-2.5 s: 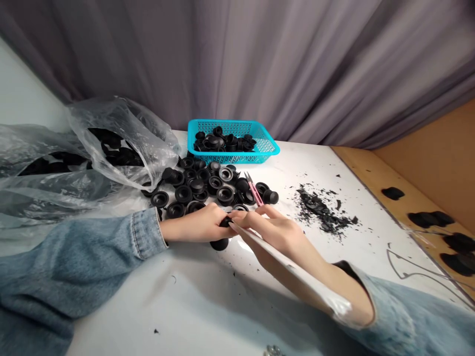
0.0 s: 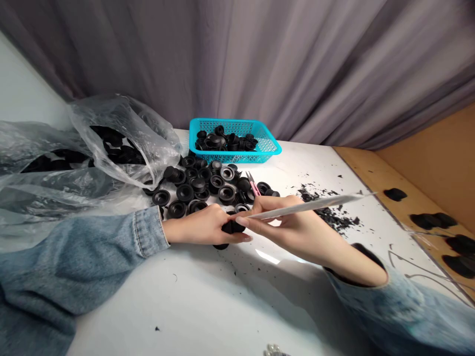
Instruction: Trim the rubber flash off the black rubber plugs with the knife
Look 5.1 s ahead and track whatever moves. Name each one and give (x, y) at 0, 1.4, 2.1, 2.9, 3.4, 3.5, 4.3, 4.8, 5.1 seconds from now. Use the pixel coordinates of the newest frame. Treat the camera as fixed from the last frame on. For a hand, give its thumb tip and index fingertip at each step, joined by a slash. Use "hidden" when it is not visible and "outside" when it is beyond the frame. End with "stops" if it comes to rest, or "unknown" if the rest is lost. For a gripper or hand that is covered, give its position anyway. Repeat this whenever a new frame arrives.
long knife with white-wrapped handle: (303, 208) (276, 203) (334, 230) (326, 262) (301, 293) (300, 293) (291, 296) (289, 297) (299, 297)
pink thread snips: (253, 185) (253, 189) (293, 203) (269, 229) (252, 240) (251, 239) (247, 240) (246, 240) (251, 239)
black rubber plug: (233, 226) (230, 218) (227, 217) (227, 223) (230, 224) stops
left hand: (250, 239)/(235, 239) (242, 241)/(240, 225) (227, 230)/(241, 217) (234, 239)/(246, 222) (239, 234)/(245, 225) stops
right hand: (239, 219)/(262, 234) (257, 188)/(261, 178) (296, 203)/(283, 199) (266, 236)/(258, 220) (251, 245)/(244, 224) (252, 245)/(244, 224) (257, 243)/(244, 226) (258, 247)/(243, 230) (261, 243)/(254, 229)

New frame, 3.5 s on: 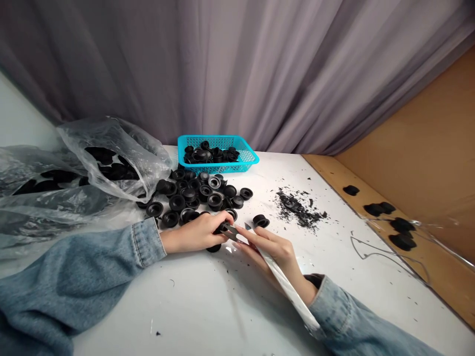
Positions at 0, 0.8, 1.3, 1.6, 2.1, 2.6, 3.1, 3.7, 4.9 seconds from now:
long knife with white-wrapped handle: (282, 278) (275, 281) (274, 282) (280, 280) (276, 284) (273, 281) (289, 275) (289, 280) (281, 291)
pink thread snips: (239, 237) (236, 238) (234, 238) (238, 236) (233, 239) (233, 238) (247, 230) (239, 237) (235, 240)
left hand: (231, 236)/(234, 228) (231, 237)/(234, 230) (232, 237)/(235, 229) (232, 235)/(235, 229) (231, 234)/(235, 230) (232, 234)/(235, 230) (230, 258)/(244, 224) (233, 242)/(244, 234) (228, 233)/(231, 237)
right hand: (241, 244)/(233, 227) (245, 242)/(233, 227) (247, 245)/(232, 230) (249, 241)/(240, 228) (245, 245)/(233, 232) (245, 245)/(233, 231) (253, 237)/(245, 223) (246, 243)/(236, 230) (244, 246)/(234, 232)

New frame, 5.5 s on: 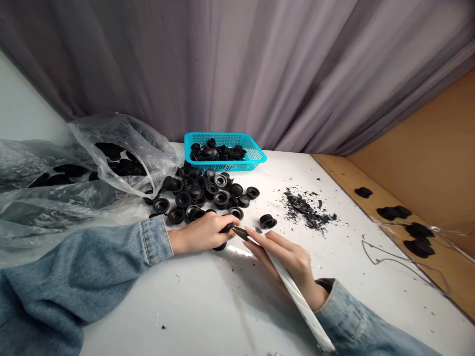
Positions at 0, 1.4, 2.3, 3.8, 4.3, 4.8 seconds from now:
long knife with white-wrapped handle: (294, 290) (305, 268) (316, 275) (312, 277) stops
pink thread snips: (246, 235) (264, 220) (261, 223) stops
black rubber plug: (227, 228) (228, 225) (241, 218) stops
left hand: (235, 231)/(239, 231) (225, 232)/(241, 222) (242, 230)/(238, 210) (242, 232)/(242, 214) stops
right hand: (253, 244)/(245, 228) (266, 228)/(260, 213) (264, 231)/(256, 218) stops

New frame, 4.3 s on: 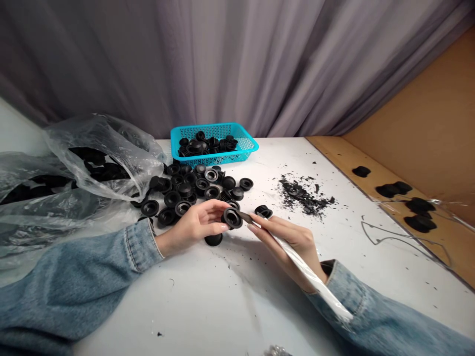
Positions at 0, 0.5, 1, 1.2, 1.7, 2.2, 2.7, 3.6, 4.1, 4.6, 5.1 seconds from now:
long knife with white-wrapped handle: (307, 271) (304, 272) (302, 273) (302, 273) (302, 272) (295, 276) (306, 274) (303, 274) (301, 273) stops

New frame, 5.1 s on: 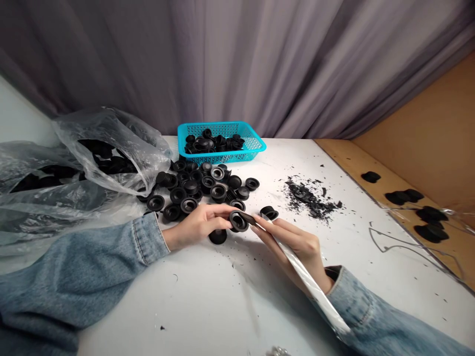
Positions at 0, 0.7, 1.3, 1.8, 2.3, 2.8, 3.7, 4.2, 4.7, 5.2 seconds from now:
long knife with white-wrapped handle: (306, 276) (314, 277) (312, 275) (309, 276) (309, 278) (307, 280) (313, 233) (299, 219) (286, 235) (298, 242)
pink thread snips: (255, 222) (258, 221) (255, 223) (254, 224) (253, 225) (251, 227) (285, 192) (279, 196) (265, 207) (272, 203)
black rubber plug: (238, 222) (239, 223) (238, 224) (237, 225) (236, 225) (236, 229) (239, 136) hidden hidden hidden
black rubber plug: (269, 214) (269, 214) (269, 214) (269, 214) (269, 214) (269, 214) (269, 214) (258, 209) (233, 223) (225, 217)
left hand: (231, 224)/(243, 212) (231, 223)/(245, 215) (231, 223)/(244, 216) (229, 222)/(246, 219) (229, 223)/(249, 218) (229, 224)/(250, 222) (224, 152)/(236, 142) (253, 210)/(261, 210) (223, 230)/(224, 210) (223, 238)/(232, 208)
right hand: (259, 230)/(251, 216) (262, 231)/(253, 216) (261, 232)/(252, 219) (260, 233)/(249, 219) (259, 234)/(249, 219) (257, 236)/(247, 221) (288, 196)/(282, 186) (278, 197)/(275, 190) (264, 209)/(260, 200) (269, 210)/(263, 197)

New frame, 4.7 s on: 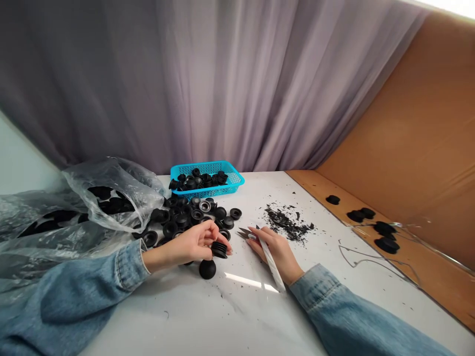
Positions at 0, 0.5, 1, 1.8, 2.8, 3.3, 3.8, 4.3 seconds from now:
long knife with white-wrapped handle: (271, 261) (277, 265) (272, 279) (272, 282) (278, 281) (263, 298) (262, 301) (261, 304)
pink thread snips: (251, 235) (253, 231) (247, 239) (244, 241) (243, 246) (226, 259) (227, 261) (224, 263)
black rubber plug: (219, 249) (213, 245) (210, 245) (205, 238) (205, 246) (211, 257) stops
left hand: (212, 258)/(212, 239) (212, 265)/(220, 237) (217, 240)/(223, 235) (214, 237)/(215, 231) (224, 242)/(224, 240) (222, 262)/(234, 247) (223, 261)/(237, 250) (226, 261)/(237, 254)
right hand: (249, 237)/(246, 230) (252, 237)/(246, 226) (247, 245)/(240, 230) (245, 249)/(237, 233) (242, 253)/(236, 240) (229, 269)/(221, 249) (233, 269)/(223, 250) (233, 270)/(221, 255)

